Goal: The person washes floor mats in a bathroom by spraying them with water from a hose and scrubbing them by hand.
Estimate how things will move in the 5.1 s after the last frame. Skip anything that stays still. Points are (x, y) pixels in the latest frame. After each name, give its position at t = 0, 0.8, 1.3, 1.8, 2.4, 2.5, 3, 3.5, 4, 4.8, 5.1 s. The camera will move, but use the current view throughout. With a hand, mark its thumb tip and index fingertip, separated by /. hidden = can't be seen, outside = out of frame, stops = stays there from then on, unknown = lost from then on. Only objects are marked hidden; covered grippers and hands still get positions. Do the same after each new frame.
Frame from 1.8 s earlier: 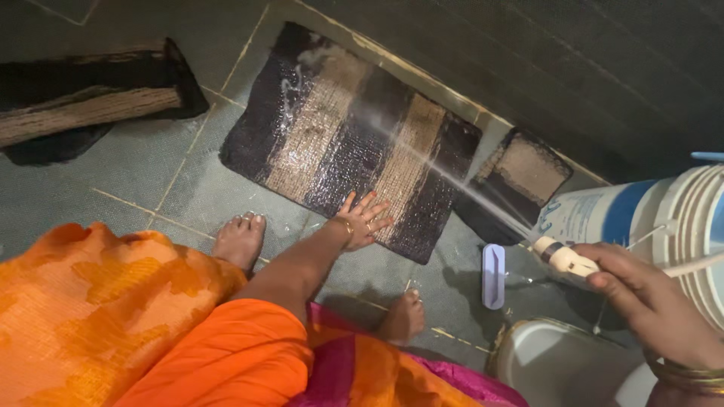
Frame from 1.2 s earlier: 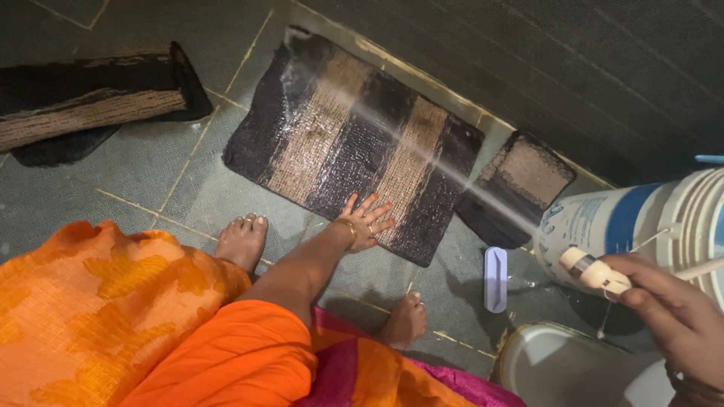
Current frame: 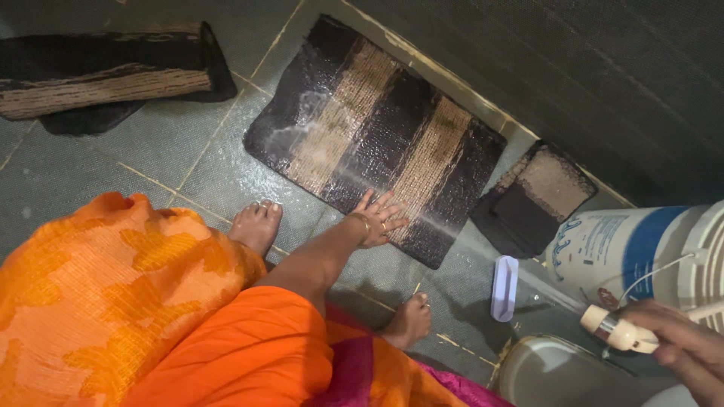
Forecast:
cream hose spray nozzle: (620, 330) (626, 306) (624, 329) (627, 329) (628, 331) (626, 331) (613, 325) (609, 290) (606, 287) (553, 289) (545, 288)
left hand: (389, 240)/(407, 220) (390, 239)/(408, 220) (328, 146)/(317, 109) (331, 158)/(300, 105) (312, 160)/(298, 94) (317, 160)/(307, 104) (353, 173)/(351, 147) (339, 152)/(316, 128) (388, 194)/(392, 164) (372, 207)/(375, 172) (371, 216)/(378, 180)
right hand: (665, 353)/(619, 323) (667, 321)/(633, 300) (667, 347)/(626, 317) (676, 351)/(632, 317) (681, 356)/(634, 316) (675, 353)/(626, 316) (659, 345)/(615, 314) (645, 313)/(625, 286) (637, 311)/(615, 290) (573, 301)/(555, 283) (557, 293)/(545, 273)

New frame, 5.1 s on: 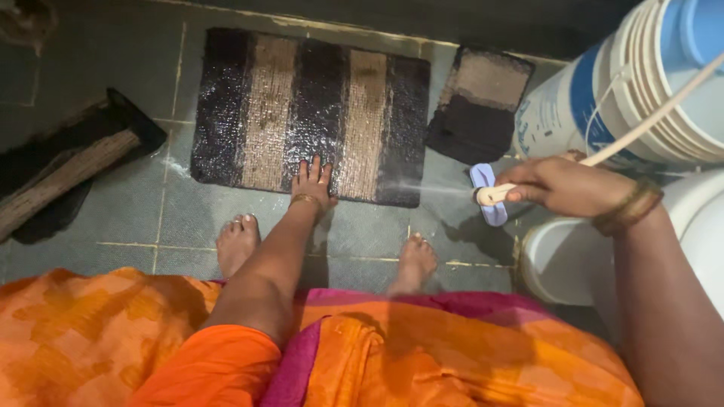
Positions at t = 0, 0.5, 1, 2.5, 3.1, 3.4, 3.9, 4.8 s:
cream hose spray nozzle: (496, 194) (499, 173) (498, 151) (494, 154) (492, 163) (496, 190) (491, 153) (495, 188)
left hand: (337, 201)/(328, 165) (338, 206)/(331, 170) (337, 210)/(329, 172) (338, 215)/(330, 174) stops
right hand: (505, 194)/(493, 180) (511, 174)/(503, 164) (512, 156)/(506, 146) (508, 159)/(499, 147) (512, 167)/(499, 154) (506, 190)/(495, 180) (503, 156)/(498, 146) (511, 189)/(499, 183)

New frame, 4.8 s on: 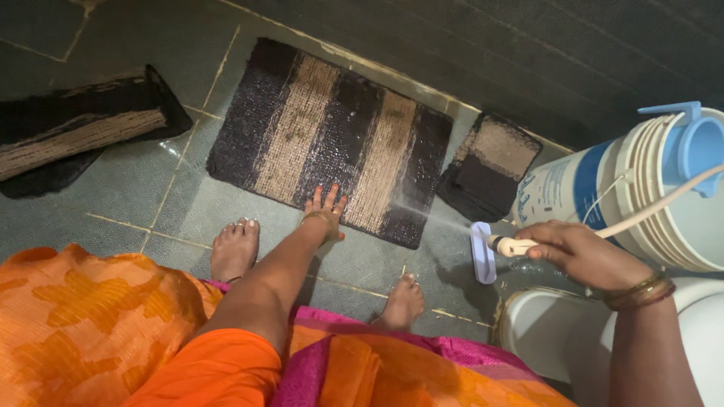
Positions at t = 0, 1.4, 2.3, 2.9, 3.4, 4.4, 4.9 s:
cream hose spray nozzle: (512, 246) (524, 243) (496, 206) (492, 221) (497, 220) (513, 254) (511, 236)
left hand: (344, 238)/(344, 197) (335, 245)/(341, 195) (481, 202)/(480, 170) (483, 233)/(489, 212) (356, 234)/(376, 210) (338, 229)/(373, 207) (334, 237)/(373, 209)
right hand: (529, 251)/(516, 242) (543, 250)/(528, 241) (506, 213)/(519, 191) (497, 227)/(505, 222) (515, 226)/(512, 227) (530, 261)/(517, 250) (528, 246)/(516, 233)

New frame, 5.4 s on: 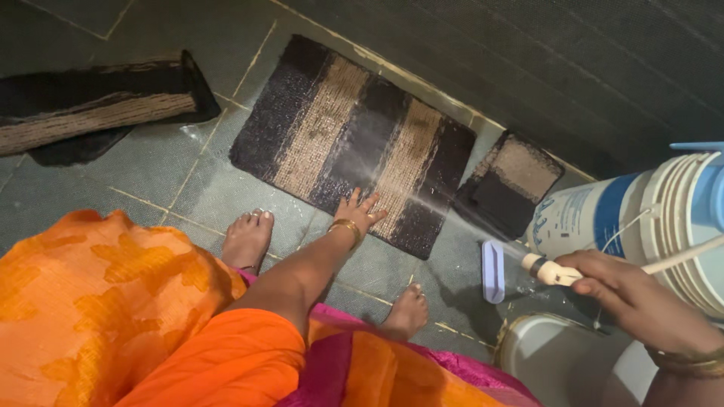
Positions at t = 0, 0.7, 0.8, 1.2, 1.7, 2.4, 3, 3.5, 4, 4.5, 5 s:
cream hose spray nozzle: (551, 271) (559, 269) (560, 277) (582, 289) (584, 262) (586, 274) (544, 195) (509, 181) (504, 203) (526, 165) (519, 188)
left hand: (347, 230)/(386, 212) (343, 234)/(386, 213) (344, 234)/(387, 213) (345, 234)/(387, 213) (344, 237)/(387, 212) (357, 191)/(380, 183) (369, 191)/(370, 163) (370, 189)/(371, 161) (370, 191)/(372, 163) (363, 199)/(367, 171) (362, 215)/(370, 184)
right hand: (566, 285)/(552, 270) (578, 282)/(562, 268) (585, 290)/(561, 276) (612, 298)/(585, 284) (615, 276)/(590, 259) (618, 287)/(592, 270) (571, 201)/(550, 196) (521, 184)/(515, 190) (514, 202)/(516, 207) (537, 169)/(538, 170) (531, 193)/(528, 193)

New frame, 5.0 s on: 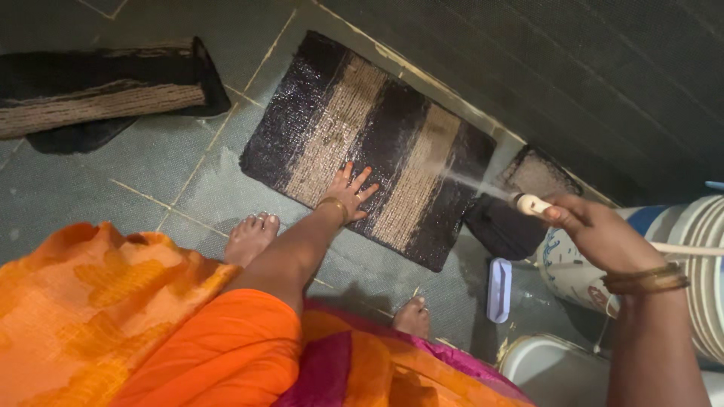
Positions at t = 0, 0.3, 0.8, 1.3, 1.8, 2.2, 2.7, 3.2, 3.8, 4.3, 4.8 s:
cream hose spray nozzle: (534, 206) (536, 223) (556, 227) (563, 245) (581, 228) (582, 216) (564, 231) (553, 243) (570, 234) (566, 241) (573, 232)
black and beige striped mat: (369, 149) (369, 149) (369, 149) (369, 149) (369, 149) (369, 149) (369, 149) (369, 149) (369, 149) (385, 133) (427, 154)
left hand: (367, 216)/(378, 186) (367, 214)/(378, 182) (370, 207)/(380, 176) (371, 205)/(382, 175) (370, 204)/(383, 173) (370, 203)/(383, 173) (372, 203)/(384, 173) (387, 217)/(399, 193) (406, 248)/(424, 231) (295, 115)/(268, 90) (395, 160)/(397, 148)
right hand: (546, 212)/(542, 211) (556, 229)/(543, 225) (583, 234)/(566, 226) (593, 250)/(571, 245) (614, 240)/(585, 229) (609, 225)/(581, 216) (591, 242)/(574, 234) (570, 251)/(563, 246) (583, 244)/(583, 230) (589, 255)/(583, 240) (599, 245)/(589, 232)

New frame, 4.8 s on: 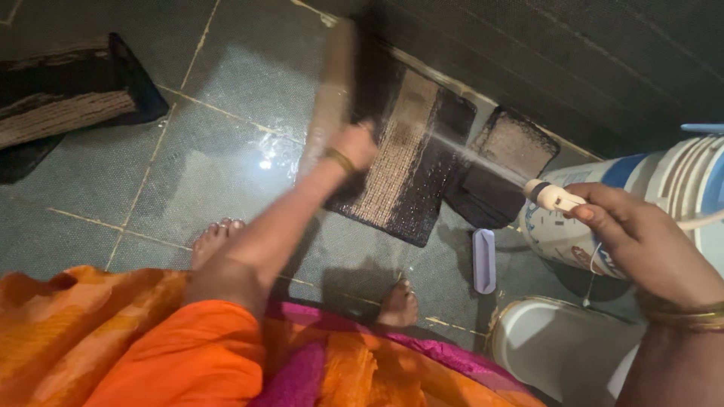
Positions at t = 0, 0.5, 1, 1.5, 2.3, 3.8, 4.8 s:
cream hose spray nozzle: (554, 198) (525, 223) (524, 221) (536, 201) (526, 255) (545, 245) (535, 258)
black and beige striped mat: (390, 136) (397, 147) (391, 143) (400, 139) stops
left hand: (367, 140)/(367, 127) (374, 208)/(392, 185) (403, 206)/(411, 198) (432, 182)/(436, 167) (352, 167)/(336, 146) (348, 181)/(334, 157) (401, 207)/(405, 194)
right hand: (582, 209)/(571, 195) (544, 234)/(534, 218) (546, 232)/(534, 218) (554, 213)/(550, 198) (547, 267)/(530, 244) (555, 256)/(551, 238) (554, 269)/(542, 251)

